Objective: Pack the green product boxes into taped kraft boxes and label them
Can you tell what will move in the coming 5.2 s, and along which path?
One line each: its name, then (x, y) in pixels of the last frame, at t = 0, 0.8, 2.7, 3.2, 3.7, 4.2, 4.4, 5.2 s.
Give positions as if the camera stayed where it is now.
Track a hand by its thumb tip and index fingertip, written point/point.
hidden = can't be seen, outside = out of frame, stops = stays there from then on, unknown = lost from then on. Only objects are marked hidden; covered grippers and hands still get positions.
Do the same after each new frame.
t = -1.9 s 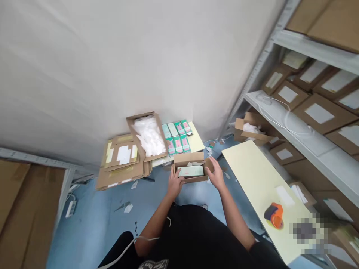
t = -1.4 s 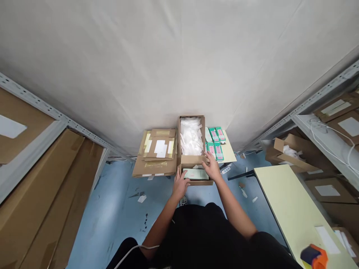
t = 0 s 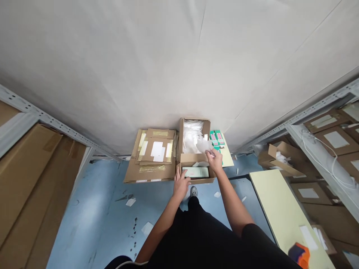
small kraft shipping box: (196, 170) (263, 185) (324, 197) (320, 202) (331, 207) (326, 208) (332, 214) (329, 231)
green product box: (196, 173) (232, 184) (290, 194) hidden hidden hidden hidden hidden
white plastic cushioning piece: (204, 146) (239, 181) (297, 204) (291, 201) (294, 202) (292, 201) (298, 206) hidden
orange and blue tape dispenser: (299, 255) (299, 255) (299, 255) (299, 255) (299, 255) (299, 255) (299, 255) (292, 247)
left hand: (188, 183)/(190, 184) (226, 192)/(227, 191) (282, 184)/(277, 181) (274, 196)/(282, 193) (283, 194)/(284, 192) (286, 194)/(296, 185) (292, 197)/(302, 193) (288, 216)/(289, 210)
right hand: (207, 152)/(207, 156) (238, 190)/(238, 178) (300, 222)/(310, 227) (286, 215)/(298, 211) (295, 213)/(299, 212) (292, 214)/(294, 218) (295, 219)/(291, 219) unknown

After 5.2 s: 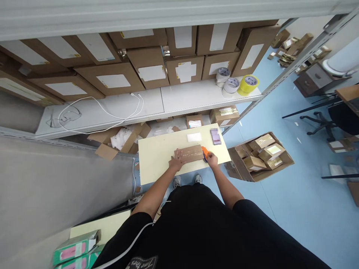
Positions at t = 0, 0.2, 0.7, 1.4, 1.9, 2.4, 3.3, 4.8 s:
small kraft shipping box: (189, 155) (191, 154) (193, 154) (190, 153) (189, 153) (201, 156) stops
orange and blue tape dispenser: (206, 154) (206, 153) (211, 148) (197, 150) (198, 152) (198, 157) (202, 155) (197, 156)
left hand: (186, 161)/(182, 152) (186, 162)/(181, 152) (186, 162)/(181, 153) (187, 159)/(186, 149) (187, 159)/(186, 149) (197, 151)/(196, 154) (197, 153)/(202, 150) (192, 148)/(190, 149)

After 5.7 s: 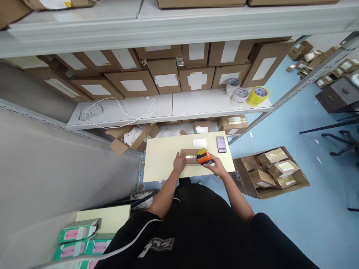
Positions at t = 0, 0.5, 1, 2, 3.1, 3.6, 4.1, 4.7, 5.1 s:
small kraft shipping box: (192, 157) (194, 157) (194, 157) (194, 157) (193, 158) (194, 158) (199, 157) (184, 154) (179, 155)
orange and blue tape dispenser: (204, 157) (191, 161) (193, 163) (195, 159) (195, 157) (193, 155) (216, 157) (196, 153) (181, 153)
right hand: (203, 165)/(203, 159) (191, 166)/(195, 164) (194, 168)/(196, 167) (196, 166)/(197, 162) (195, 157)/(197, 156) (192, 157)/(197, 156) (213, 158)/(221, 158) (194, 153)/(203, 155) (180, 152)/(188, 151)

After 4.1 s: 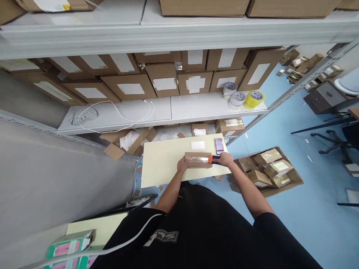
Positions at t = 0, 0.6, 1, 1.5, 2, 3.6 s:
small kraft shipping box: (198, 160) (184, 158) (178, 159) (200, 158) (184, 156) hidden
orange and blue tape dispenser: (215, 159) (196, 156) (181, 157) (218, 162) (192, 156) (182, 153)
left hand: (187, 157)/(188, 159) (171, 157)/(173, 159) (172, 152)/(173, 152) (193, 152)/(193, 152) (173, 151)/(172, 150) unknown
right hand: (212, 160)/(220, 160) (194, 156)/(203, 158) (180, 156)/(187, 154) (217, 161)/(224, 162) (193, 156)/(199, 155) (180, 153)/(187, 150)

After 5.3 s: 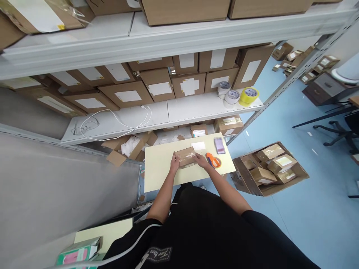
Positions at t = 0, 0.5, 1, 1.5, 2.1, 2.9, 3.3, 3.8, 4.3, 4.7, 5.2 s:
white shipping label: (198, 146) (198, 146) (197, 145) (197, 146) (197, 142) (213, 143) (223, 145) (207, 148) (190, 144) (193, 149) (196, 151)
left hand: (178, 155)/(175, 152) (177, 162)/(169, 153) (181, 160)/(172, 158) (180, 161)/(172, 157) (185, 149)/(185, 142) (204, 141)/(202, 144) (201, 138)/(201, 138) (205, 150)/(201, 152) (190, 149)/(189, 148) (193, 155)/(191, 154) (196, 157)/(194, 156)
right hand: (192, 156)/(192, 156) (194, 156)/(195, 150) (198, 147)/(202, 144) (196, 147)/(204, 143) (202, 143)/(204, 144) (213, 143)/(214, 145) (224, 146)/(225, 148) (210, 150)/(210, 150) (203, 154)/(201, 155) (206, 159)/(204, 160) (208, 162)/(207, 162)

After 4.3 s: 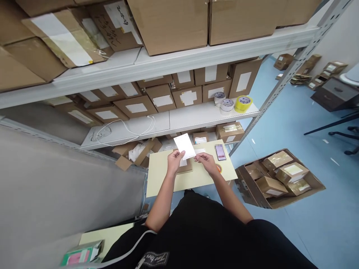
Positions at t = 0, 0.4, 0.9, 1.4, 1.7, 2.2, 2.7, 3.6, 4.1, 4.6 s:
white shipping label: (185, 146) (186, 151) (190, 154) (196, 165) (194, 164) (160, 159) (135, 160) (153, 157) (177, 157) (181, 157)
white label backing paper: hidden hidden hidden hidden hidden (159, 163) (102, 176) hidden hidden hidden
left hand: (185, 151)/(185, 152) (186, 156)/(186, 157) (189, 158)/(189, 159) (199, 166)/(199, 164) (183, 162)/(193, 166) (156, 161)/(159, 169) (93, 177)/(102, 180) (153, 164)/(154, 160) (174, 163)/(172, 163) (180, 164)/(176, 164)
right hand: (196, 156)/(196, 158) (199, 161)/(198, 162) (201, 164)/(200, 164) (197, 166)/(197, 167) (195, 165)/(197, 167) (161, 166)/(166, 165) (135, 159)/(141, 157) (155, 159)/(159, 162) (180, 162)/(182, 159) (184, 163)/(188, 159)

